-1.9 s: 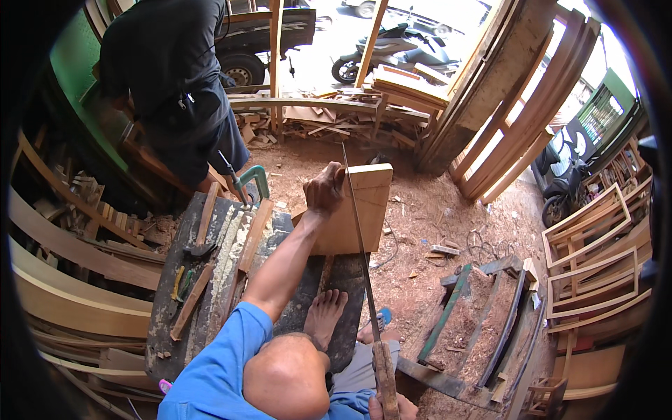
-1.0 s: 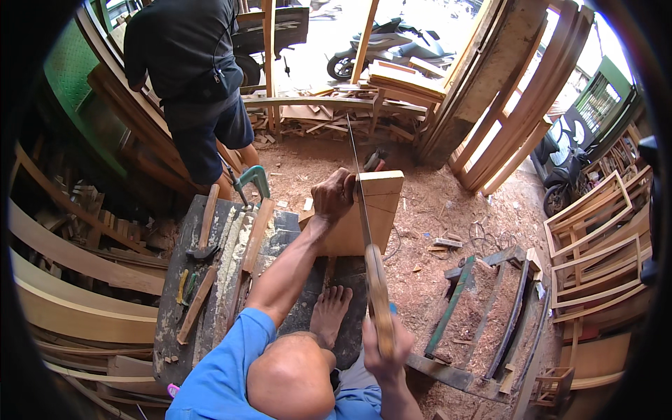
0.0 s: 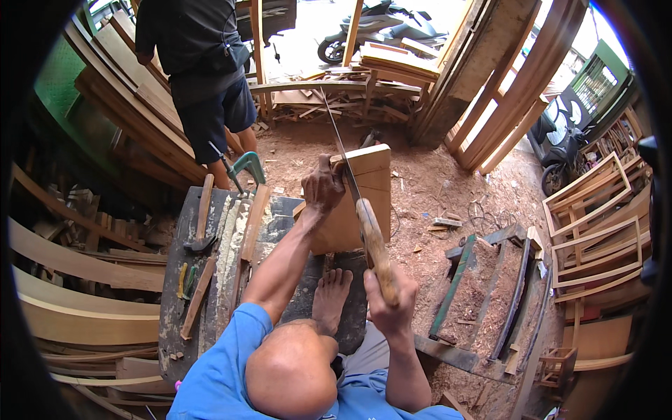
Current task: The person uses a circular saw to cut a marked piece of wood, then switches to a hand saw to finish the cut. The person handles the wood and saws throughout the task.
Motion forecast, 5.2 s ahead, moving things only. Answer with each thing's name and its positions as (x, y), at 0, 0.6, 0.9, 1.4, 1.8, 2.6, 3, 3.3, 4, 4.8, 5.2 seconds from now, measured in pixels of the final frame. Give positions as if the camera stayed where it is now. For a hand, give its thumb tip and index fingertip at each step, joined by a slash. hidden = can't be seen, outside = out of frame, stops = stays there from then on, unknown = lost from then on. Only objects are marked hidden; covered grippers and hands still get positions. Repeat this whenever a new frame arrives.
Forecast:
hand saw with wooden handle: (358, 197) (363, 214) (370, 206) (388, 282) (363, 209) (394, 285) (369, 230) (379, 240) (371, 221) (387, 275) (513, 260)
wide wooden board: (351, 208) (356, 234) (360, 236) (353, 232) (351, 234) (361, 236) (361, 240) (363, 241) (361, 238) (351, 225) (327, 202)
left hand: (345, 162)/(335, 160) (351, 191)/(344, 190) (353, 188)/(347, 189) (343, 179)/(337, 182) (343, 180)/(335, 184) (353, 191)/(346, 192) (361, 196)/(355, 197) (359, 190)/(352, 192) (356, 190)/(350, 193) (332, 181)/(326, 183) (287, 166)/(285, 171)
right hand: (369, 276)/(369, 282) (362, 296)/(373, 287) (378, 273)/(379, 272) (413, 366)/(417, 349) (386, 241)/(389, 250) (452, 365)/(480, 317) (389, 288)/(413, 258) (415, 277)/(424, 249) (407, 228)/(418, 208) (473, 398)/(506, 312) (558, 378)/(580, 337)

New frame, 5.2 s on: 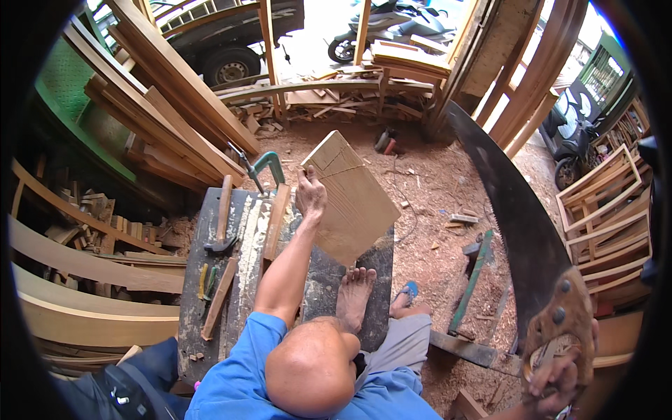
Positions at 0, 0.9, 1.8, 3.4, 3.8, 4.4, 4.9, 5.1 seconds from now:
hand saw with wooden handle: (533, 252) (472, 213) (451, 244) (422, 229) (422, 233) (390, 252) (361, 256) (355, 254)
wide wooden board: (349, 199) (355, 190) (346, 216) (363, 201) (361, 193) (355, 196) (362, 192) (362, 191)
left hand: (309, 165)/(306, 171) (315, 190)/(311, 185) (302, 216)/(295, 203) (314, 192)/(312, 178) (311, 180)/(313, 169) (312, 188)/(308, 177) (310, 182)/(304, 172) (310, 178)/(306, 171)
right hand: (577, 365)/(596, 326) (474, 303)/(501, 274) (461, 306)/(479, 283) (424, 314)/(442, 292) (423, 310)/(444, 287) (385, 347)/(398, 346) (371, 339)/(385, 340) (363, 340)/(376, 341)

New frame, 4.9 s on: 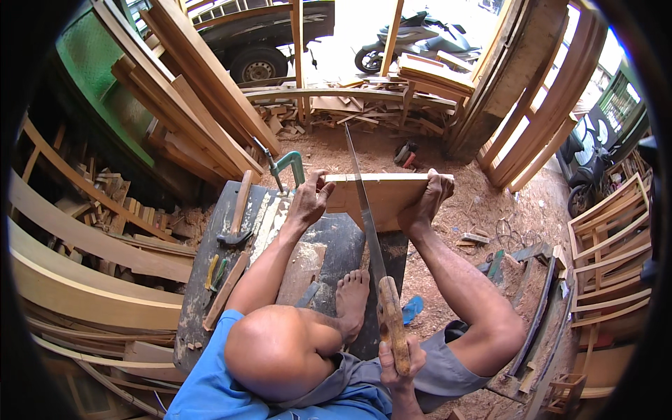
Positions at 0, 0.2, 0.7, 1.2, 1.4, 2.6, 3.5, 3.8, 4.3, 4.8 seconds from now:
hand saw with wooden handle: (377, 260) (371, 258) (363, 273) (366, 290) (359, 278) (360, 266) (359, 252) (361, 271) (350, 232) (348, 222)
left hand: (332, 184)/(327, 175) (332, 181)/(328, 173) (331, 181)/(327, 176) (331, 181)/(327, 177) (332, 182)/(327, 177) (331, 205)/(324, 188) (330, 211)/(323, 191) stops
right hand: (378, 344)/(392, 346) (370, 344)/(383, 346) (366, 359)/(376, 359) (369, 377)/(378, 377) (361, 360)/(371, 360) (365, 339)/(374, 340) (364, 318)/(369, 312) (368, 348)/(376, 340) (358, 294)/(364, 298) (354, 277)/(357, 278)

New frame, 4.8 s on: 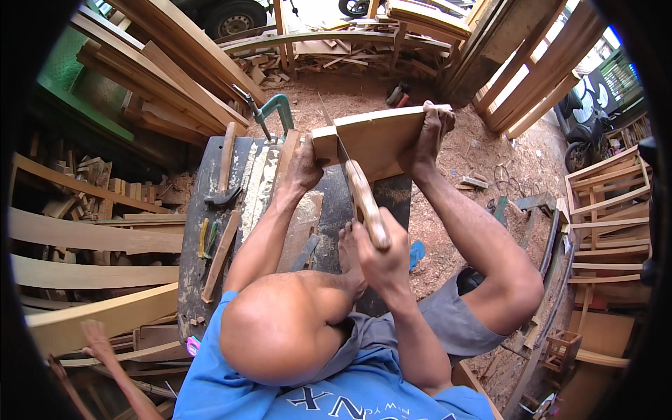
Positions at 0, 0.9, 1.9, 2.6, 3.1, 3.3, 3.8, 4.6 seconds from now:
hand saw with wooden handle: (349, 166) (412, 221) (383, 212) (386, 221) (377, 194) (396, 260) (394, 256) (381, 216)
wide wooden board: (377, 141) (405, 134) (398, 143) (399, 141) (393, 143) (386, 142) stops
left hand: (325, 156)/(317, 131) (351, 127)/(350, 112) (374, 126)/(364, 113) (376, 116)/(361, 107) stops
right hand: (359, 229)/(363, 229) (432, 317)/(435, 325) (390, 268)/(394, 276) (388, 296)/(391, 296) (376, 249)/(377, 256) (418, 341)/(417, 334) (414, 332)/(413, 329) (394, 286)/(391, 281)

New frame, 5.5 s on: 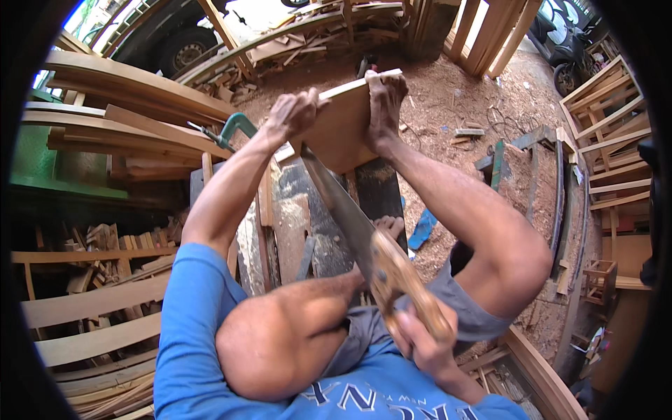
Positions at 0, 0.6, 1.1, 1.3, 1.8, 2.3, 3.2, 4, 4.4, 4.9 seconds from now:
hand saw with wooden handle: (360, 233) (337, 197) (330, 217) (337, 200) (348, 161) (403, 158) (466, 177) (466, 209) (453, 219) (458, 214)
wide wooden board: (342, 126) (346, 127) (339, 129) (335, 127) (335, 127) (340, 131) (228, 243) (253, 222) stops
small angled wooden offcut: hidden hidden hidden (279, 125) (258, 147) (310, 178) (206, 311) (386, 142) (383, 169) (379, 155)
left hand: (328, 103)/(309, 101) (325, 101)/(308, 99) (326, 102)/(308, 102) (294, 79)/(289, 81) (221, 126)/(225, 136) (328, 145)/(307, 142) (192, 276)/(192, 282) (406, 118)/(389, 114) (388, 136)/(381, 128) (393, 176)/(383, 155)
right hand: (394, 316)/(388, 289) (361, 248)/(362, 256) (357, 280)/(362, 284) (380, 278)/(388, 280) (386, 256)/(394, 257) (448, 283)/(458, 285) (482, 254)/(485, 260) (463, 276)/(467, 282) (455, 277)/(462, 283) (464, 267)/(470, 275)

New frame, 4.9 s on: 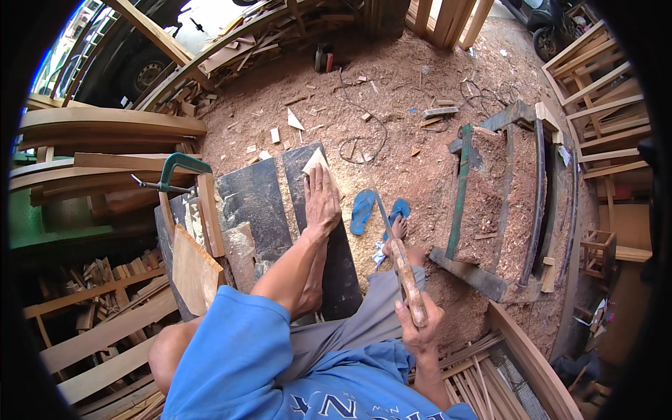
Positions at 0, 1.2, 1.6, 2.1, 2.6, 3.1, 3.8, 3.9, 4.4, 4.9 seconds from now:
hand saw with wooden handle: (393, 239) (362, 225) (371, 243) (375, 253) (398, 243) (400, 231) (373, 253) (377, 259) (363, 239) (368, 233)
small angled wooden offcut: (318, 168) (320, 168) (321, 167) (320, 166) (319, 164) (335, 194) stops
right hand: (398, 301)/(407, 308) (382, 296)/(393, 299) (397, 315)/(405, 317) (398, 323)/(405, 317) (414, 310)/(416, 311) (405, 300)/(407, 303) (389, 324)/(397, 326) (393, 328)/(400, 327) (386, 312)/(391, 310) (388, 298)/(393, 300)

